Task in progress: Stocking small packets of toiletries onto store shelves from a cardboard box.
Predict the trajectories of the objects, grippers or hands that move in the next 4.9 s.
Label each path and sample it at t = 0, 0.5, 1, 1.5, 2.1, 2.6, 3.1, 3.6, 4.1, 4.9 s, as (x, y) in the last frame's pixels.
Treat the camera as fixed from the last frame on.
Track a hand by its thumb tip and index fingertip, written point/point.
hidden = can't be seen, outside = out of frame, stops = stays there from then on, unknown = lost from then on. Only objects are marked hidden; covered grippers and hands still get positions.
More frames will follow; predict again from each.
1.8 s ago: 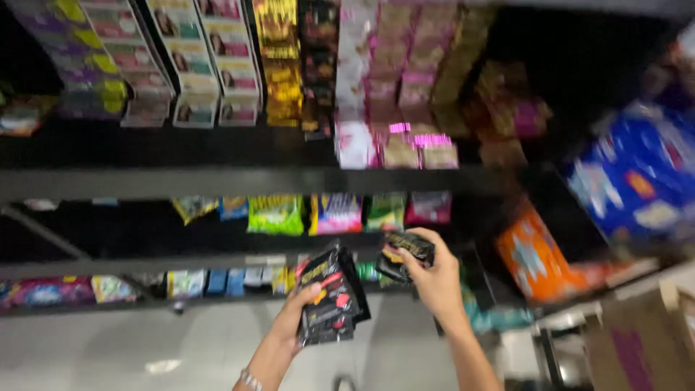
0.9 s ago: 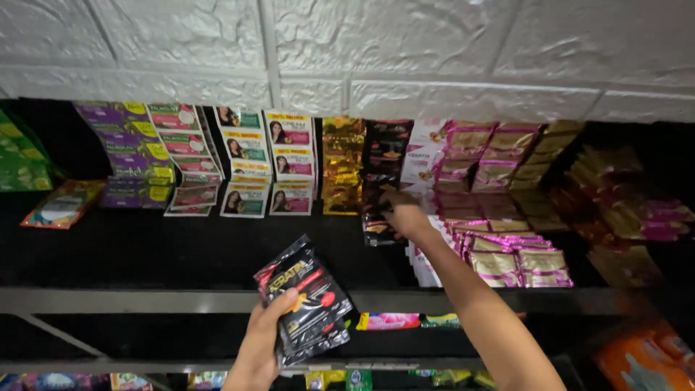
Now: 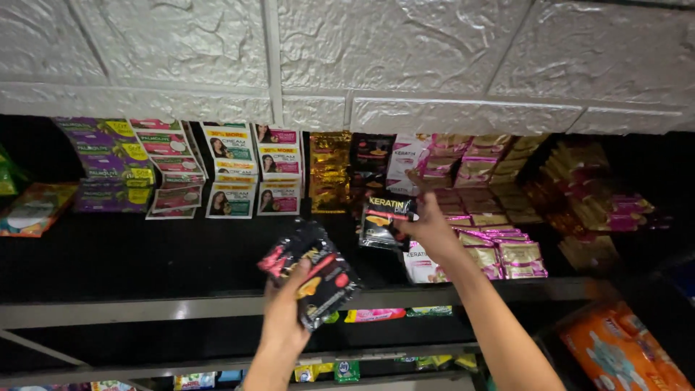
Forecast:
first stack of black Keratin sachets: (311, 276) (308, 270) (336, 272) (303, 271) (318, 269) (320, 267) (312, 244) (355, 247) (312, 240) (359, 252)
black Keratin sachet: (386, 220) (371, 224) hidden hidden hidden hidden hidden hidden hidden hidden
black Keratin sachet: hidden hidden (347, 271) (376, 225) (378, 243) hidden hidden hidden hidden hidden
black Keratin sachet: hidden hidden hidden hidden hidden hidden hidden (361, 246) (383, 230) hidden
left hand: (307, 264)/(304, 251) (305, 257)/(297, 243) (333, 259)/(332, 247) (304, 262)/(297, 246) (316, 260)/(301, 245) (322, 257)/(318, 245) (312, 238)/(301, 223) (349, 239)/(341, 224) (311, 233)/(299, 221) (343, 238)/(346, 231)
right hand: (395, 221)/(403, 191) (376, 229)/(376, 205) (343, 263)/(334, 221) (388, 212)/(388, 198) (360, 214)/(354, 195) (390, 213)/(389, 198) (390, 233)/(391, 215) (366, 246)/(361, 202) (392, 219)/(391, 199) (372, 253)/(365, 213)

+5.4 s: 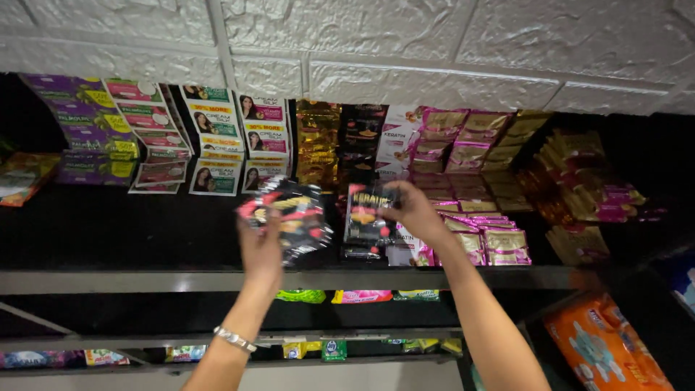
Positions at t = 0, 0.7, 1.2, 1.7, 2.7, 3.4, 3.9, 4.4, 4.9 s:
first stack of black Keratin sachets: (287, 219) (323, 232) (282, 214) (335, 233) (330, 229) (299, 218) (334, 245) (285, 236) (333, 244)
black Keratin sachet: hidden (345, 232) (367, 240) hidden hidden hidden hidden hidden hidden
black Keratin sachet: hidden hidden hidden hidden (344, 227) (368, 244) hidden hidden hidden
black Keratin sachet: hidden hidden hidden hidden hidden hidden (360, 223) (366, 242) hidden
left hand: (278, 214)/(271, 206) (322, 221)/(314, 211) (264, 204)/(257, 194) (324, 219)/(318, 207) (318, 215)/(311, 205) (279, 211)/(273, 202) (321, 225)/(320, 215) (263, 227)/(258, 219) (320, 225)/(314, 216)
right hand: (379, 211)/(381, 192) (341, 236)/(342, 196) (368, 239)/(368, 218) (342, 219)/(345, 188) (343, 227)/(355, 180) (372, 241)/(377, 223) (362, 221)/(367, 198) (371, 239)/(374, 215) (361, 213)/(367, 196)

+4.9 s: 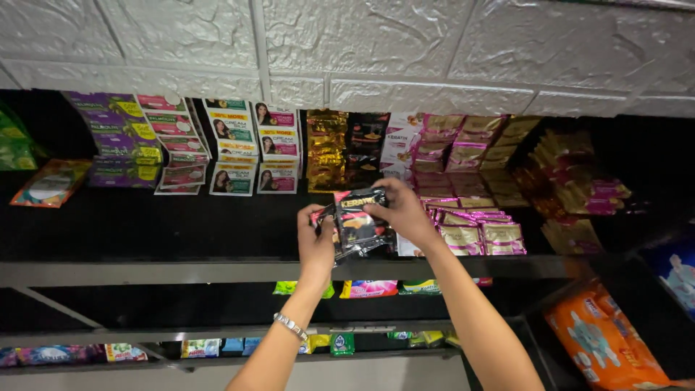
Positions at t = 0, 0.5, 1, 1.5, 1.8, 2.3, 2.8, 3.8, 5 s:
first stack of black Keratin sachets: (342, 234) (328, 229) (369, 221) (370, 215) (370, 212) (382, 241) stops
black Keratin sachet: (362, 218) (372, 232) hidden hidden hidden hidden hidden hidden hidden
left hand: (329, 218)/(323, 210) (310, 223)/(300, 208) (368, 235)/(349, 210) (366, 235)/(348, 199) (373, 223)/(362, 197) (493, 354)/(502, 340) outside outside outside
right hand: (366, 207)/(371, 191) (376, 219)/(387, 199) (379, 235)/(386, 212) (379, 228)/(396, 207) (377, 225)/(392, 204) outside outside outside outside

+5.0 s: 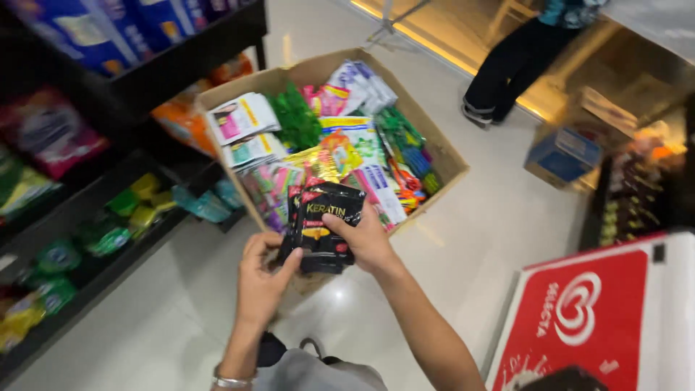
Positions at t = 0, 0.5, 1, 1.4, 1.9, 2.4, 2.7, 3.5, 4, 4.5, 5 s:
second stack of black Keratin sachets: (325, 226) (155, 315) outside outside outside outside outside outside outside outside outside
left hand: (293, 249)/(277, 237) (133, 322)/(161, 301) outside outside outside outside outside outside outside outside outside
right hand: (324, 217)/(326, 195) (112, 329)/(68, 267) outside outside outside outside outside outside outside outside outside

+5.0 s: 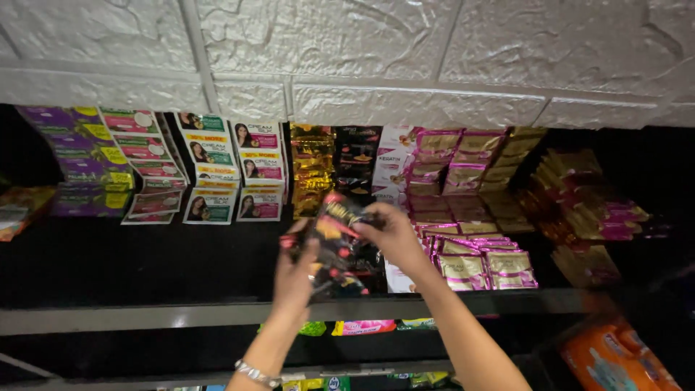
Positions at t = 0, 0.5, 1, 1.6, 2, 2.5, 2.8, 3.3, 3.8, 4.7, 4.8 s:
second stack of black Keratin sachets: (315, 264) (302, 258) (296, 244) (353, 258) (360, 268) (357, 256) stops
black Keratin sachet: (343, 231) (356, 269) hidden hidden hidden hidden hidden hidden hidden hidden hidden
black Keratin sachet: hidden hidden (353, 253) (356, 281) hidden hidden hidden hidden hidden hidden hidden
left hand: (317, 243)/(312, 227) (301, 243)/(302, 237) (292, 228)/(295, 220) (349, 249)/(336, 235) (349, 269)/(324, 233) (370, 266)/(351, 223) outside unknown
right hand: (357, 227)/(361, 220) (363, 252)/(371, 232) (378, 237)/(381, 222) (369, 254)/(375, 227) (378, 261)/(391, 232) (375, 282)/(384, 252) outside outside outside outside outside

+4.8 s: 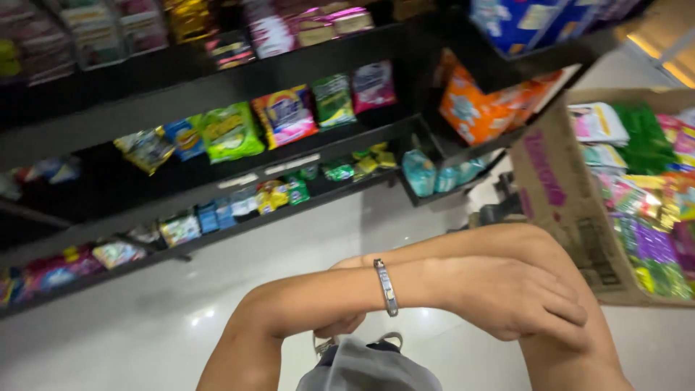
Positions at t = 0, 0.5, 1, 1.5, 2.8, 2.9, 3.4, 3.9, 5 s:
bunch of gold sachets: (648, 198) (648, 198) (648, 198) (648, 198) (678, 201) (676, 204) (678, 198) outside (657, 198)
left hand: (527, 331)/(597, 350) (416, 280)/(427, 270) (533, 296)/(505, 290) (672, 268)/outside (653, 205)/(675, 193) (650, 207)/(670, 196) (655, 203)/(669, 194) outside (644, 219)/(643, 188)
right hand: (359, 262)/(344, 243) (337, 275)/(323, 257) (523, 326)/(539, 336) outside (660, 209)/outside (658, 211)/outside (671, 204)/(684, 202) outside (664, 199)/outside

